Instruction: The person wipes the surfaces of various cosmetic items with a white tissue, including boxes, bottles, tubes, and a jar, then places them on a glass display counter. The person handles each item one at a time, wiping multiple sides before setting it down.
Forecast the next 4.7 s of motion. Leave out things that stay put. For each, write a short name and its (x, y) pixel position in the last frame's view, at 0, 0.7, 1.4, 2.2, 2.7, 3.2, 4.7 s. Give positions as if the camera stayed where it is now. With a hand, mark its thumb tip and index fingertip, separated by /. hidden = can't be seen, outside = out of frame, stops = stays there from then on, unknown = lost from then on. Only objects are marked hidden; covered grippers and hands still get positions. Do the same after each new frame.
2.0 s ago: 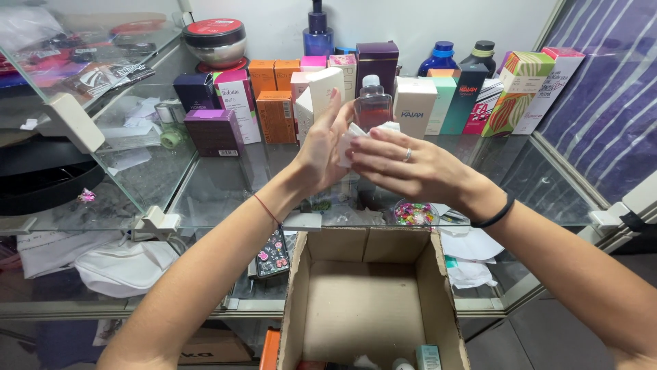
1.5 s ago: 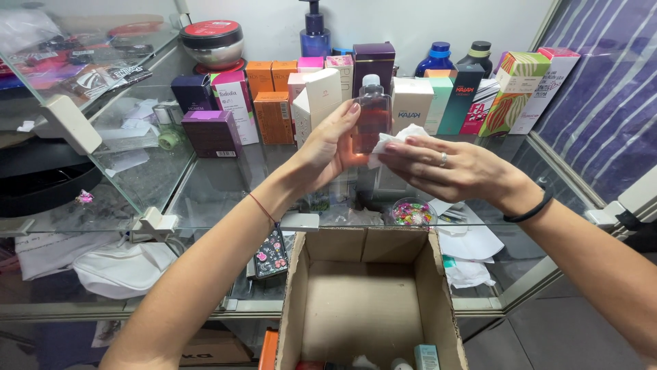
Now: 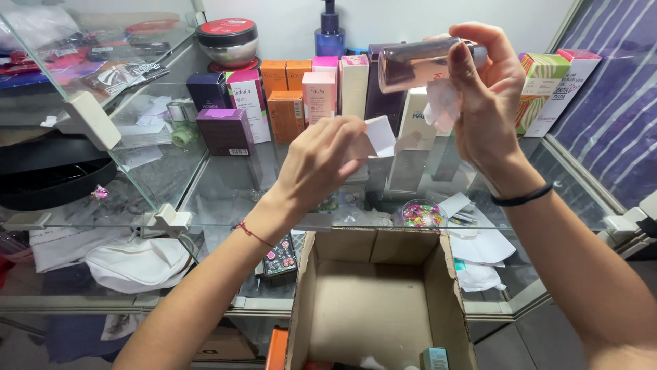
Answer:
white tissue: (441, 105) (446, 158) (422, 154) (442, 133) (410, 148) (407, 97) (351, 118)
clear pink perfume bottle: (426, 64) (413, 140) (393, 150) hidden hidden hidden hidden
white Kaiak box with pink lettering: (368, 142) (377, 161) (371, 159) (378, 138) (367, 141) (356, 135) (344, 155)
left hand: (359, 151)/(359, 131) (357, 160)/(366, 148) (367, 160)/(371, 143) (373, 160)/(375, 127) (371, 159)/(368, 114) (357, 142)/(348, 110) (347, 119)/(364, 114)
right hand: (455, 49)/(455, 33) (414, 144)/(421, 115) (383, 167)/(381, 140) (399, 126)/(396, 100) (383, 113)/(375, 113) (413, 115)/(401, 71) (371, 142)/(346, 128)

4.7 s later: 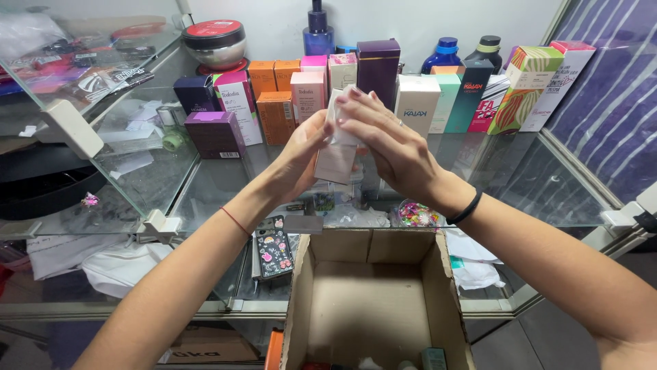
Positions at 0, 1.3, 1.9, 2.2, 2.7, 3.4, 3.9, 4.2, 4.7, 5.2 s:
white tissue: (341, 115) (371, 162) (455, 114) (519, 123) (485, 119) hidden hidden hidden hidden (442, 301)
white Kaiak box with pink lettering: (336, 152) (317, 121) (400, 120) (471, 108) (444, 108) (443, 121) stops
left hand: (336, 116)/(355, 110) (324, 113)/(315, 89) (376, 167)/(341, 97) (368, 156)/(345, 99) (365, 163)/(350, 110) (364, 157)/(350, 110) (362, 155)/(349, 112) (362, 152)/(349, 109) (365, 152)/(351, 109) (366, 155)/(361, 127)
right hand: (361, 138)/(336, 125) (383, 148)/(354, 139) (410, 126)/(399, 81) (479, 112)/(473, 79) (452, 108)/(443, 78) (399, 267)/(392, 262) outside unknown

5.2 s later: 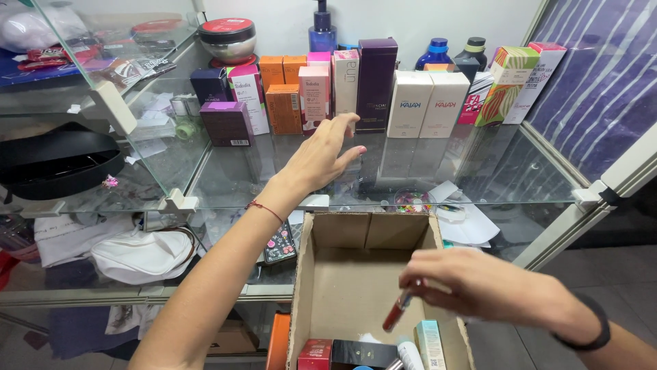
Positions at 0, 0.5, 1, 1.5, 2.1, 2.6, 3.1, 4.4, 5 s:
white tissue: (436, 286) (425, 109) (366, 103) (376, 90) (390, 70) (390, 115) hidden hidden (389, 101)
bright red lip gloss with silver cap: (400, 306) (392, 85) (388, 99) (385, 113) (387, 85) (377, 100) (372, 118) (366, 97) (363, 97)
left hand: (363, 150)/(358, 123) (374, 110)/(387, 98) (361, 115)/(361, 104) (371, 112)/(372, 104) (372, 116)/(361, 105) (364, 106)/(361, 78) (370, 110)/(359, 102) (356, 97)/(345, 99) (351, 97)/(347, 95)
right hand: (413, 292)/(407, 292) (412, 56)/(414, 45) (367, 106)/(365, 92) (388, 80)/(409, 127) (391, 90)/(374, 80) (361, 111)/(372, 136) (360, 125)/(379, 136) (369, 115)/(374, 114) (365, 102)/(371, 96)

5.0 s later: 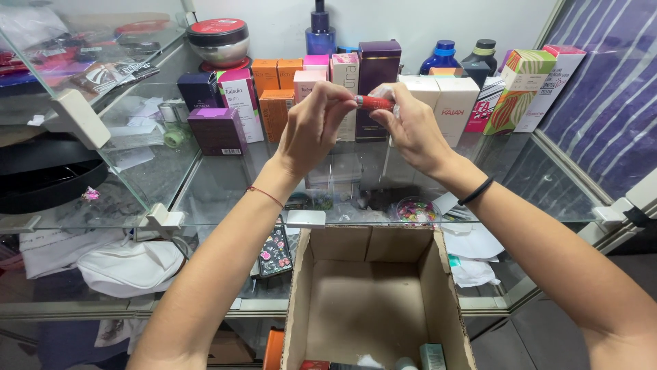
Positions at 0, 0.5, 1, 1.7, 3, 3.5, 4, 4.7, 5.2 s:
white tissue: (393, 106) (401, 115) (410, 125) hidden hidden hidden (402, 325) (434, 71) (440, 79)
bright red lip gloss with silver cap: (366, 102) (371, 94) (380, 114) (490, 138) stops
dark red lip gloss with silver cap: hidden hidden hidden hidden hidden hidden (391, 332) (384, 91) (384, 119)
left hand: (354, 102)/(350, 100) (360, 108)/(359, 107) (354, 116)/(360, 97) (361, 120)/(364, 93) (365, 118)/(365, 96) (366, 117)/(365, 95) (369, 117)/(368, 104) (367, 116)/(360, 109) (380, 128)/(369, 120)
right hand: (368, 107)/(375, 100) (386, 92)/(393, 110) (398, 130)/(388, 111) (510, 145)/(509, 142) (413, 369)/(399, 358) outside/(386, 368) (412, 323)/(394, 325) (416, 64)/(409, 60) (386, 95)/(411, 118)

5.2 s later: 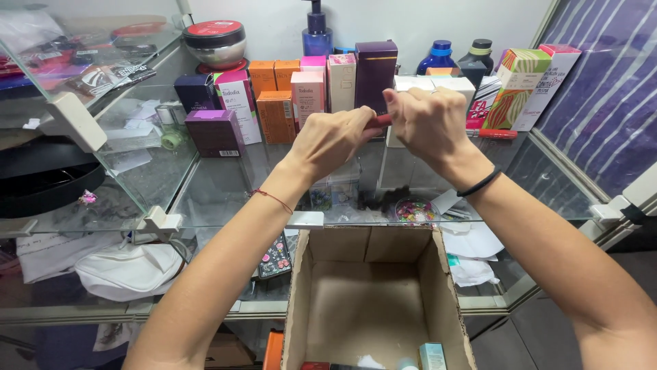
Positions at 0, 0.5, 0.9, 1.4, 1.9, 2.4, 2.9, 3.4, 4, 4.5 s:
white tissue: (437, 80) (443, 87) hidden hidden hidden hidden (384, 106) (381, 117) (399, 129) (526, 120)
dark red lip gloss with silver cap: (382, 120) (382, 88) (392, 88) (387, 98) (374, 128) (369, 121) (339, 95) (363, 118) (366, 120) (503, 108)
left hand: (378, 129)/(368, 121) (362, 115)/(357, 110) (374, 128)/(363, 119) (366, 111)/(367, 81) (378, 134)/(361, 127) (370, 123)/(364, 113) (324, 102)/(321, 87) (370, 124)/(363, 109) (369, 128)/(359, 115) (380, 138)/(375, 107)
right hand: (384, 96)/(409, 119) (474, 51)/(439, 86) (374, 92)/(362, 99) (363, 102)/(369, 112) (353, 120)/(391, 147) (361, 129)/(388, 151) (363, 122)/(361, 92) (364, 124)/(347, 103) (373, 132)/(371, 102) (506, 126)/(506, 102)

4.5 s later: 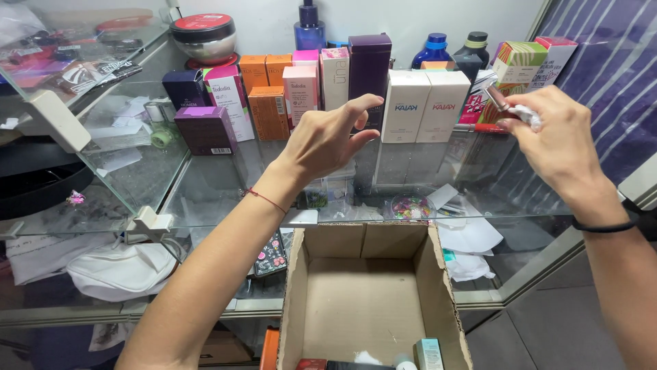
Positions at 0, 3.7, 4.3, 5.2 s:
white tissue: (525, 114) hidden (434, 92) (413, 52)
dark red lip gloss with silver cap: (502, 103) (496, 134) stops
mint green tube with black cap: hidden hidden (387, 96) (377, 104)
left hand: (377, 134)/(373, 103) (380, 132)/(379, 105) (365, 99)/(380, 120) (353, 108)/(369, 116)
right hand: (504, 121)/(505, 97) outside (400, 79)/(402, 69) (403, 77)/(414, 69)

